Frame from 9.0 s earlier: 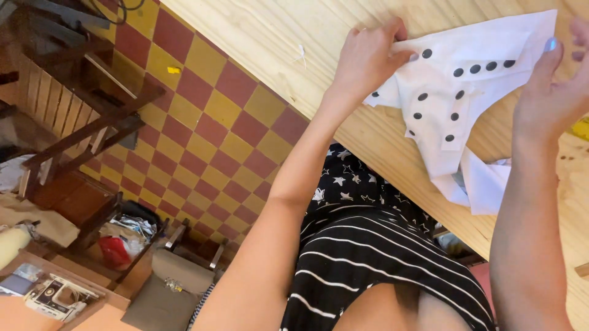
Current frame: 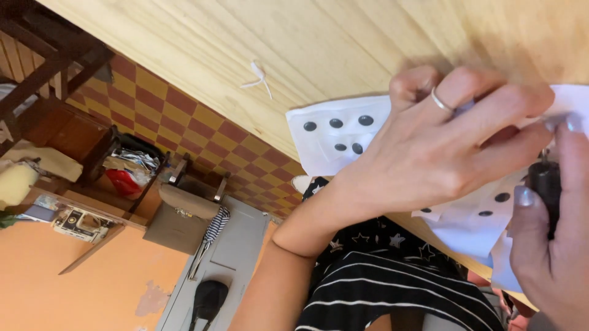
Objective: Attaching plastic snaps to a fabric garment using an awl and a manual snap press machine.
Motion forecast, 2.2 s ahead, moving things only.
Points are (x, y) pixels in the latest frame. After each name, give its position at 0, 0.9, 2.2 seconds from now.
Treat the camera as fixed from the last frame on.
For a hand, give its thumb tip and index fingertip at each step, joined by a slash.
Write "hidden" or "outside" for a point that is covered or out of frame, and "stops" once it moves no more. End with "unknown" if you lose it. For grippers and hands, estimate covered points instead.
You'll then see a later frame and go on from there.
white fabric garment with black snaps: (465, 202) (487, 160) (576, 174)
dark-handled awl: (545, 188) (523, 186) (483, 166)
left hand: (518, 106)/(514, 142) (503, 94)/(515, 117) (522, 143)/(525, 149)
right hand: (530, 190)/(563, 130) (519, 175)/(531, 141) (465, 156)/(519, 145)

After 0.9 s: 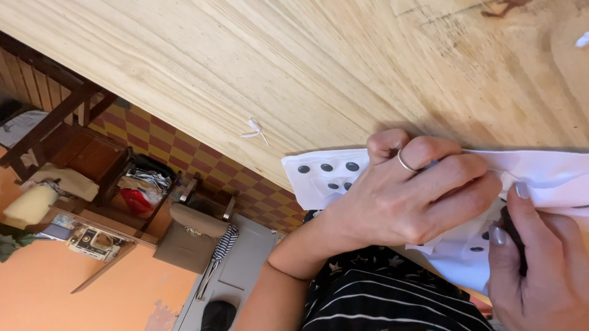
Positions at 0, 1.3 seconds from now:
white fabric garment with black snaps: (460, 225) (550, 236)
dark-handled awl: (512, 234) (471, 213)
left hand: (469, 168)/(486, 183) (492, 211)/(500, 211)
right hand: (508, 222)/(516, 190) (454, 202)/(502, 197)

